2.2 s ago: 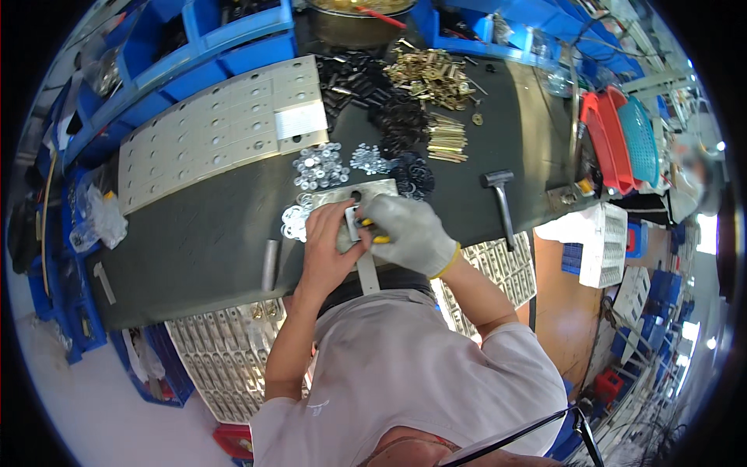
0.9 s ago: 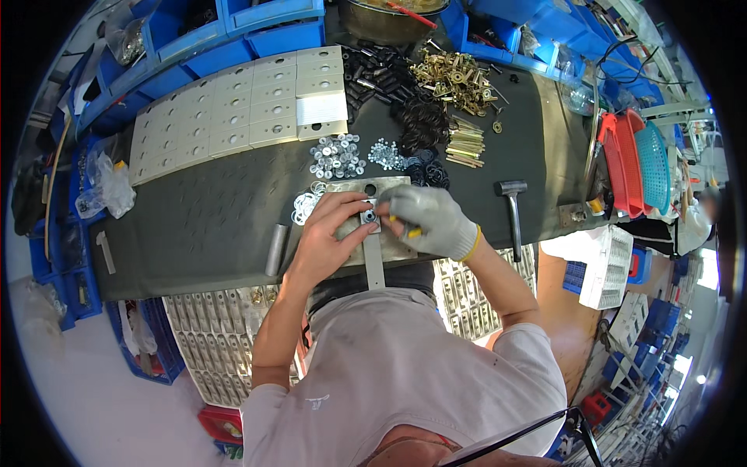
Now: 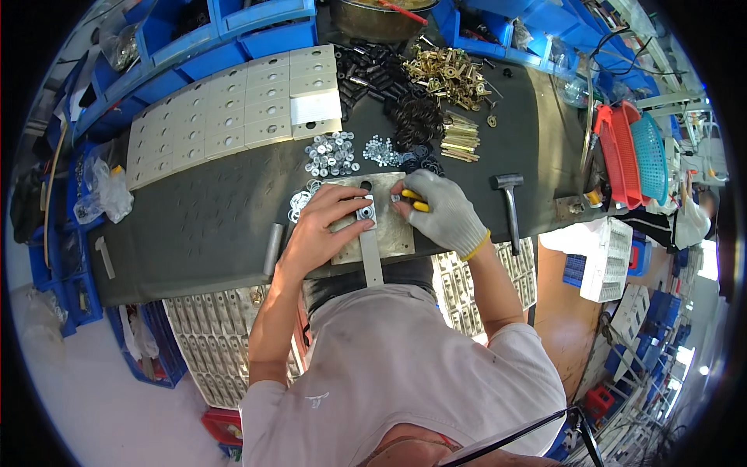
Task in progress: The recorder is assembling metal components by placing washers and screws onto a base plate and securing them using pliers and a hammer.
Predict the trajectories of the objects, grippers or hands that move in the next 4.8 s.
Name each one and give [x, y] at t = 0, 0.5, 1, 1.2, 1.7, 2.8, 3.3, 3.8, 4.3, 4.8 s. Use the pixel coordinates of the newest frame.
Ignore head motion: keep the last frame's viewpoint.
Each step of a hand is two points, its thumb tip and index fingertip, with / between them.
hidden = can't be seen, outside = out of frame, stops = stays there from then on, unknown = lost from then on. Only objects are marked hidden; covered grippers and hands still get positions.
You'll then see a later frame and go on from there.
yellow-handled pliers: [414, 200] [397, 211] [389, 214] [390, 216] [376, 134] [390, 232] [387, 226] [390, 223] [483, 165] [453, 124]
rectangular metal plate with hole: [271, 126] [271, 126] [271, 126] [271, 126] [271, 126] [271, 126] [271, 126] [271, 126] [268, 127] [275, 162]
small silver round cap: [396, 198] [372, 208] [366, 213] stops
left hand: [366, 224]/[367, 202] [369, 226]/[366, 201] [365, 232]/[365, 202] [365, 232]/[364, 203] [348, 188]/[348, 175] [360, 196]/[358, 193] [362, 200]/[357, 197] [356, 211]/[360, 201] [268, 147]/[270, 131] [258, 170]/[261, 161]
right hand: [400, 206]/[401, 193] [374, 219]/[378, 200] [372, 221]/[374, 203] [370, 222]/[371, 206] [386, 131]/[384, 128] [376, 230]/[381, 222] [369, 226]/[383, 216] [371, 226]/[382, 211] [524, 151]/[483, 143] [483, 107]/[460, 104]

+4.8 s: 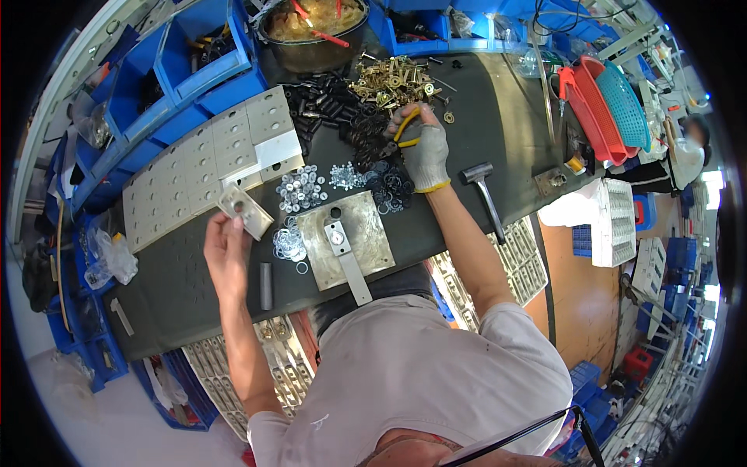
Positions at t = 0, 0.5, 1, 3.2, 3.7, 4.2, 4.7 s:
yellow-handled pliers: [404, 132] [456, 201] [434, 174] [368, 281] [371, 302] [351, 273] [354, 271]
rectangular metal plate with hole: [245, 210] [281, 250] [288, 255] [316, 250] [304, 258] [325, 274] [326, 276]
black coil spring: [381, 155] [431, 200] [426, 220] [303, 250] [292, 267] hidden hidden
left hand: [234, 219]/[236, 210] [274, 248]/[279, 235] [280, 255]/[284, 242] [314, 245]/[329, 224] [354, 269]/[316, 239] [354, 265]/[356, 245] [350, 266]/[358, 257]
right hand: [428, 107]/[405, 111] [470, 188]/[466, 186] [429, 137]/[426, 148] [377, 328]/[375, 281] [364, 322]/[351, 305] [358, 291]/[331, 283] [393, 288]/[333, 254]

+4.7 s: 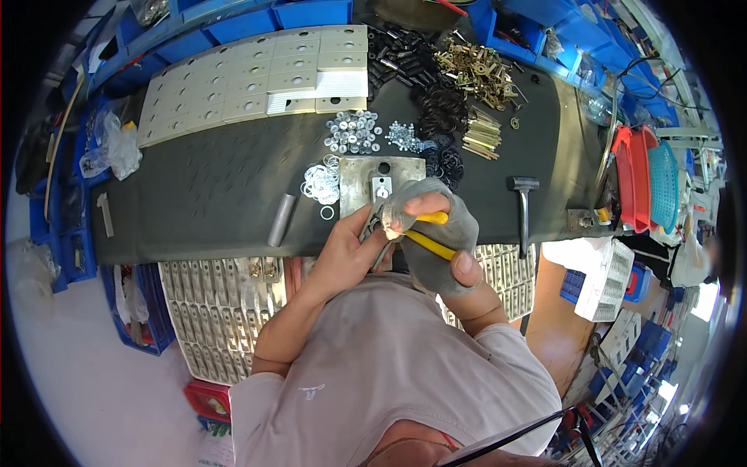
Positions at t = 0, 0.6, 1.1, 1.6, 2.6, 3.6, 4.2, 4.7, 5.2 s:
yellow-handled pliers: [420, 232] [416, 239] [420, 217] [419, 217] [419, 218] [491, 128] [493, 184] [408, 223] [401, 233]
rectangular metal plate with hole: [375, 228] [377, 254] [382, 187] stops
black coil spring: hidden [378, 252] [382, 193] stops
thin brass rod: hidden hidden hidden hidden hidden hidden [470, 163] [366, 204] [357, 219]
left hand: [389, 227]/[398, 221] [393, 257]/[392, 250] [369, 165]/[370, 176] [369, 165]/[374, 174] [362, 166]/[371, 170] [247, 390]/[339, 393] [277, 169]/[275, 158] [316, 185]/[317, 177] [335, 210]/[348, 204]
right hand: [463, 264]/[397, 207] [392, 242]/[395, 228] [397, 209]/[398, 213] [396, 208]/[400, 211] [398, 207]/[399, 211] [488, 128]/[492, 119] [473, 177]/[471, 175] [381, 221]/[380, 214] [375, 236]/[374, 226]

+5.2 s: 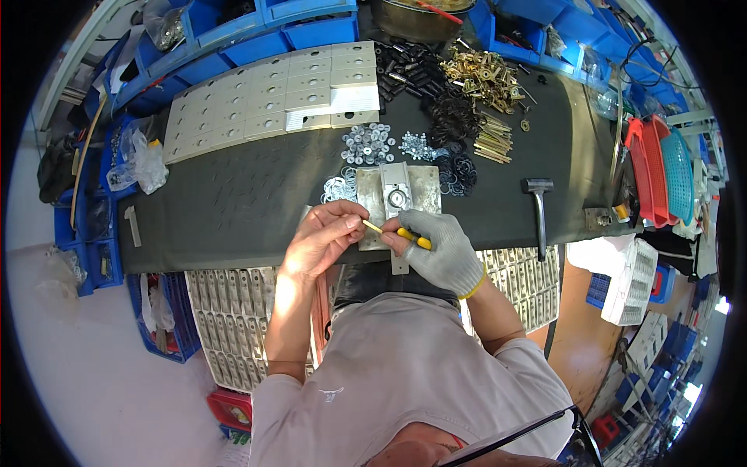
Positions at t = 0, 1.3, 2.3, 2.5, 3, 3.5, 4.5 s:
yellow-handled pliers: [414, 238] [432, 197] [403, 211] [422, 198] [498, 113] [482, 187] [421, 212]
thin brass rod: [372, 226] [403, 192] hidden hidden hidden hidden hidden
brass spindle with round cam: hidden hidden hidden hidden hidden [432, 182] [401, 200]
left hand: [351, 218]/[364, 213] [401, 215]/[380, 161] [395, 208]/[375, 164] [396, 212]/[375, 163] [394, 214]/[374, 166] [403, 210]/[381, 163] [403, 210]/[396, 175]
right hand: [389, 242]/[389, 233] [412, 193]/[413, 186] [398, 206]/[404, 195] [401, 215]/[410, 180] [499, 118]/[501, 113] [454, 191]/[455, 174] [417, 211]/[404, 196]

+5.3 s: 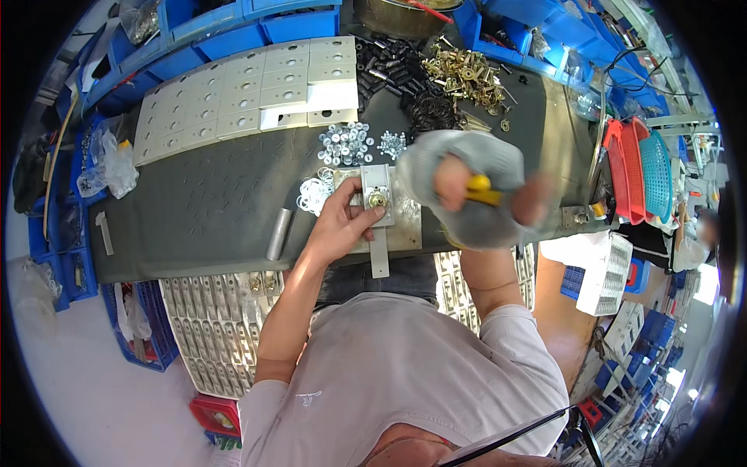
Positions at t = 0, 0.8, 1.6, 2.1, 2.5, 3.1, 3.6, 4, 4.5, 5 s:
yellow-handled pliers: [480, 190] [455, 175] [466, 254] [482, 222] [480, 217] [472, 208] [478, 184] [467, 185] [464, 211] [459, 212]
thin silver washer: hidden hidden hidden hidden hidden hidden hidden [307, 188] [385, 192] [377, 197]
left hand: [382, 211]/[376, 190] [387, 217]/[375, 181] [387, 229]/[371, 183] [394, 221]/[373, 190] [394, 215]/[371, 195] [373, 225]/[358, 186] [305, 185]/[302, 180] [304, 183]/[299, 176] [378, 185]/[385, 182] [371, 186]/[372, 187]
right hand: [548, 180]/[436, 206] [508, 159]/[438, 172] [504, 247]/[431, 261] [545, 229]/[470, 212] [515, 210]/[475, 202] [494, 200]/[463, 194] [523, 177]/[480, 156] [504, 175]/[475, 166] [490, 206]/[464, 196] [478, 208]/[453, 193]

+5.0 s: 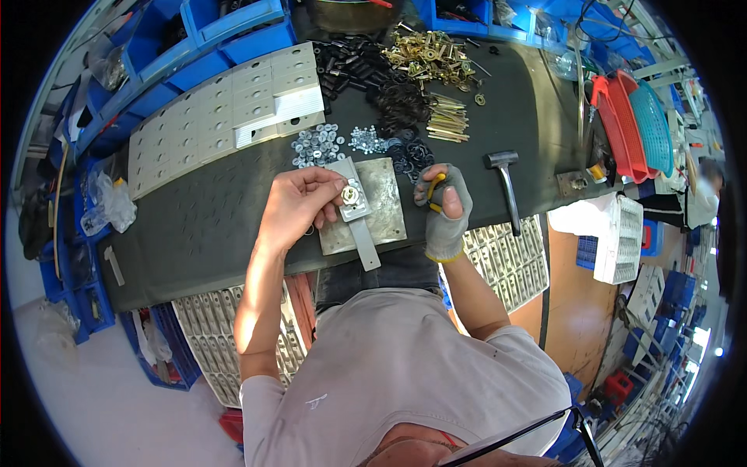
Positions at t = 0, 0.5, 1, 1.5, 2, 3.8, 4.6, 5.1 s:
yellow-handled pliers: [434, 194] [432, 193] [429, 192] [434, 188] [432, 206] [451, 190] stops
left hand: [340, 183]/[343, 184] [338, 196]/[337, 197] [341, 202]/[343, 186] [349, 201]/[347, 187] [350, 209]/[335, 174] [108, 185]/[109, 184] [97, 192]/[98, 195] [89, 197]/[92, 194]
right hand: [451, 186]/[427, 175] [449, 188]/[426, 176] [444, 188]/[421, 173] [463, 181]/[428, 165] [428, 212]/[430, 197] [423, 186]/[438, 205] stops

